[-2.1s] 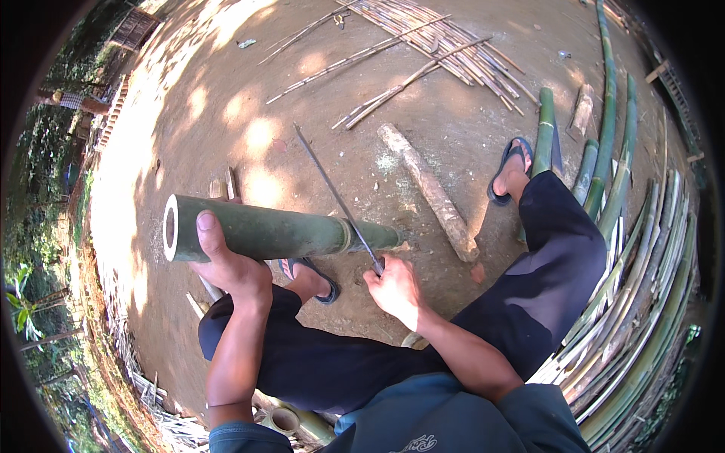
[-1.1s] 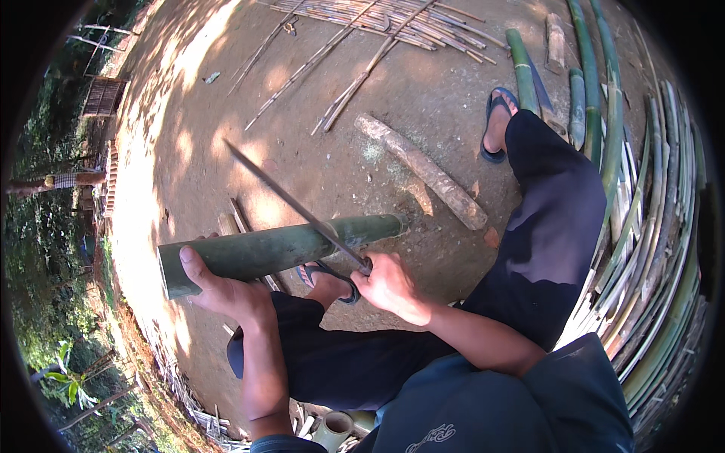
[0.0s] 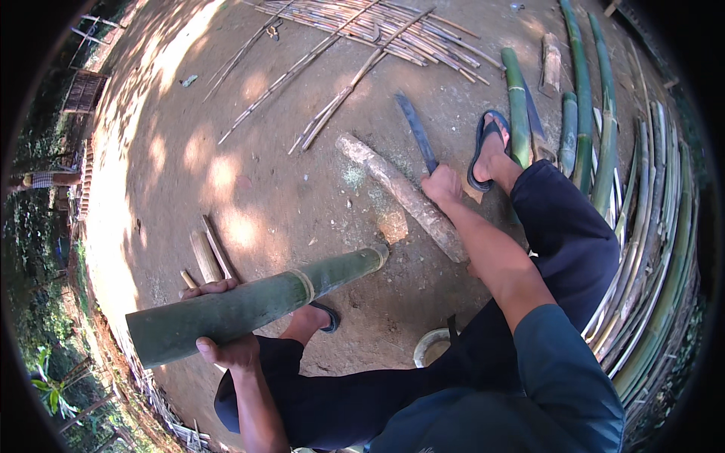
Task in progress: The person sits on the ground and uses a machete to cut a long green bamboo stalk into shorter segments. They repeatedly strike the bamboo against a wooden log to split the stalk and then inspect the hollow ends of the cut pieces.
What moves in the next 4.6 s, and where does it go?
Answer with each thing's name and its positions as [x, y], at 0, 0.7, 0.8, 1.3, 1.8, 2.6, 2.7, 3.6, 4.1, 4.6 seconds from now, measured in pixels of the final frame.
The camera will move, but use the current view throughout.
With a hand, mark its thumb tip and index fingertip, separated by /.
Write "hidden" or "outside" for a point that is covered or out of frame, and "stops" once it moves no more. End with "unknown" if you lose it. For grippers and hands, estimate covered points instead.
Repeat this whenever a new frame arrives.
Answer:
green bamboo segment with a clean white rim: [263, 301] [293, 262] [293, 264] [285, 258] [249, 299] [235, 257] [238, 256] [236, 257] [237, 242] [229, 239]
green bamboo segment with rough ends: [519, 119] [516, 104] [519, 105] [532, 109] outside [314, 199] [316, 196] [332, 172] [329, 170] [321, 160]
machete with a wooden handle: [425, 149] [412, 135] stops
left hand: [198, 343]/[195, 285] [224, 354]/[199, 268] [211, 337]/[197, 260] [209, 315]/[203, 248] [211, 312]/[202, 258] [238, 249]/[224, 217] [243, 252]/[225, 213] [249, 259]/[222, 199] [248, 240]/[228, 190] [239, 229]/[224, 191]
right hand: [425, 176]/[439, 174] [510, 126]/[529, 122] [512, 136]/[533, 128] [527, 123]/[537, 130] [531, 28]/[541, 30] [344, 237]/[334, 199] [346, 234]/[338, 198] [350, 233]/[343, 204] [349, 231]/[345, 202] [343, 228]/[339, 196]

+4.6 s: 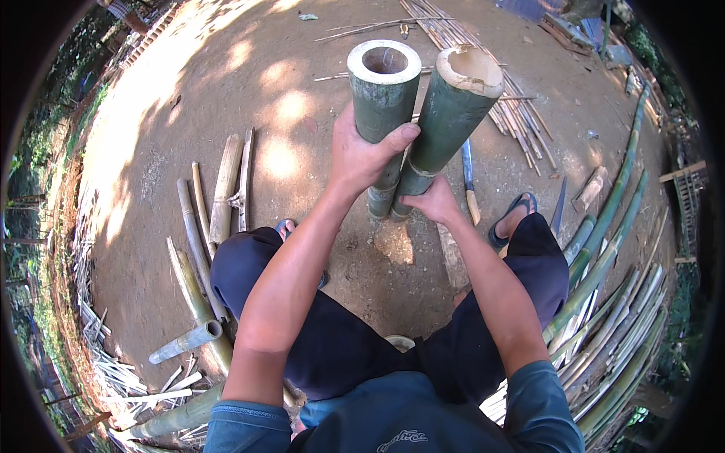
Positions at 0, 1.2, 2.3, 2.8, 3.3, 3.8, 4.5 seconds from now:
green bamboo segment with a clean white rim: [383, 134] [365, 140] [371, 144] [343, 137] [335, 134] [367, 139] [364, 138]
green bamboo segment with rough ends: [436, 142] [412, 146] [422, 144] [486, 173] [529, 129] [441, 113] [418, 148]
left hand: [420, 131]/[395, 105] [398, 130]/[374, 113] [405, 144]/[383, 116] [364, 117]/[346, 107] [356, 117]/[341, 107] [393, 133]/[373, 111] [392, 132]/[375, 103]
right hand: [402, 201]/[410, 178] [394, 202]/[404, 171] [420, 172]/[410, 179] [482, 137]/[458, 138] [527, 116]/[524, 107] [415, 175]/[428, 150] [392, 198]/[400, 171]

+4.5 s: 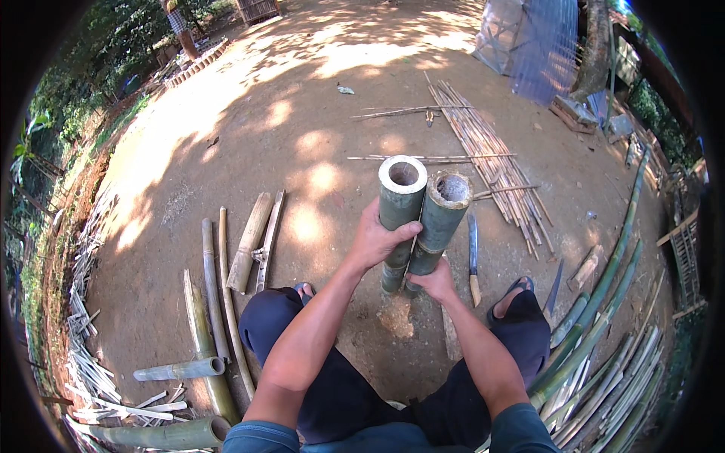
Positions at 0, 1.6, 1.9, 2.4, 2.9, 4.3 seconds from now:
green bamboo segment with rough ends: [434, 236] [445, 222] [440, 225] stops
right hand: [408, 276]/[417, 254] [420, 246]/[436, 216] [419, 246]/[438, 216] [421, 249]/[438, 217] stops

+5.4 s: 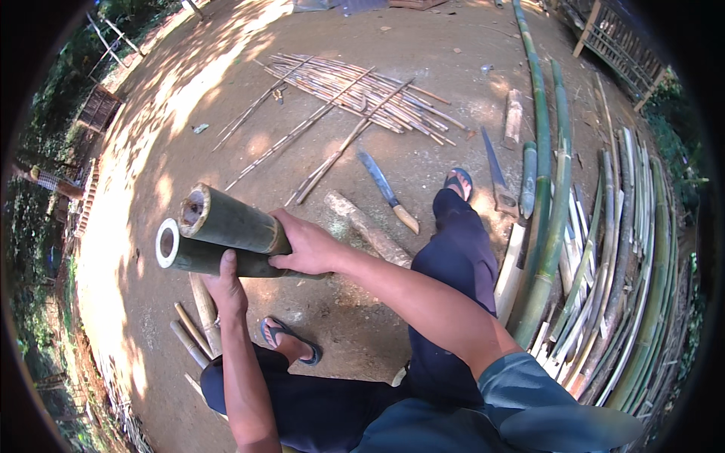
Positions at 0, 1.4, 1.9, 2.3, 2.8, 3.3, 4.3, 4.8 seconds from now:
green bamboo segment with a clean white rim: [236, 259] [232, 254] [232, 249] [236, 243] [235, 248] [238, 247] [237, 248] [224, 266]
green bamboo segment with rough ends: [258, 232] [250, 235] [251, 235] [244, 235] [216, 257] [203, 273] [210, 256] [409, 105]
left hand: [230, 250]/[209, 234] [237, 239]/[224, 227] [241, 237]/[226, 222] [244, 228]/[231, 216] [245, 235]/[232, 219] [252, 235]/[232, 216] [253, 239]/[236, 225] [215, 252]/[213, 245]
right hand: [275, 261]/[273, 218] [279, 258]/[276, 213] [277, 254]/[277, 212] [279, 246]/[276, 203] [282, 248]/[274, 204] [285, 248]/[273, 205] [284, 244]/[280, 202] [465, 49]/[473, 29]

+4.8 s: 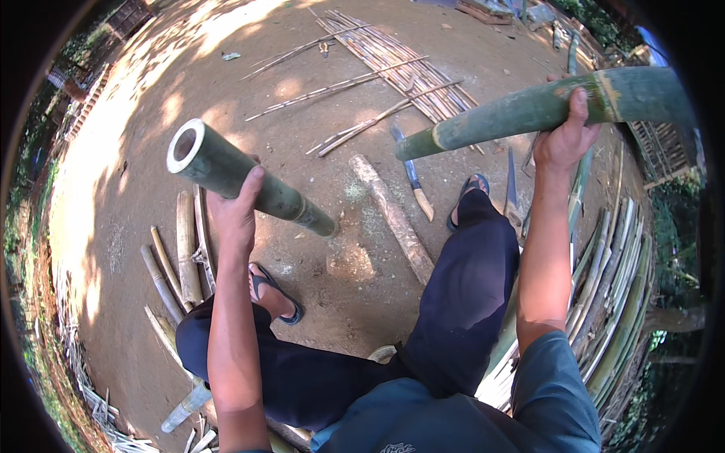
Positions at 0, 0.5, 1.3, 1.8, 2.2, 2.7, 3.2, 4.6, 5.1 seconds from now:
green bamboo segment with a clean white rim: [258, 187] [264, 204] [264, 228] [259, 228] [252, 228] [287, 278] [285, 299] [319, 296] [320, 304]
green bamboo segment with rough ends: [538, 110] [578, 201] [503, 204] [474, 269] stops
machete with a wooden handle: [411, 173] [411, 173] [411, 173] [411, 173] [415, 171] [345, 203] [289, 260] [292, 269] [294, 273]
left hand: [258, 167]/[250, 160] [241, 187]/[230, 171] [159, 245]/[165, 209] [161, 260]/[166, 214] [150, 261]/[162, 219] [197, 330]/[204, 269] [206, 357]/[199, 301] [274, 407]/[250, 325] [287, 405]/[275, 346]
right hand: [577, 92]/[582, 79] [581, 160]/[588, 159] [496, 206]/[510, 204] [431, 196]/[433, 184] [419, 202]/[428, 202] [367, 275]/[372, 274] [337, 311]/[347, 310] [353, 318]/[366, 317] [356, 316]/[366, 313]

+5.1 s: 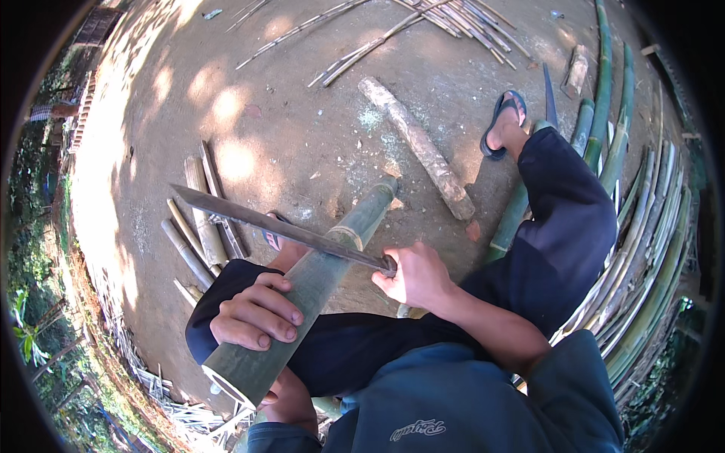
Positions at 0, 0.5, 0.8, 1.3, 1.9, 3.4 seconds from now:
green bamboo segment with a clean white rim: [314, 280] [317, 281] [317, 282] [309, 268] [302, 257] [289, 240]
machete with a wooden handle: [294, 232] [312, 215] [292, 236] [329, 191] [335, 182] [301, 200]
left hand: [286, 400]/[260, 344] [273, 399]/[266, 350] [274, 398]/[270, 363] [265, 396]/[225, 319] [230, 361]/[196, 280] [194, 304]/[200, 277]
right hand: [378, 268]/[390, 262] [378, 267]/[389, 259] [376, 274]/[387, 264] [374, 260]/[387, 257] [373, 257]/[386, 257] [360, 254]/[371, 253]

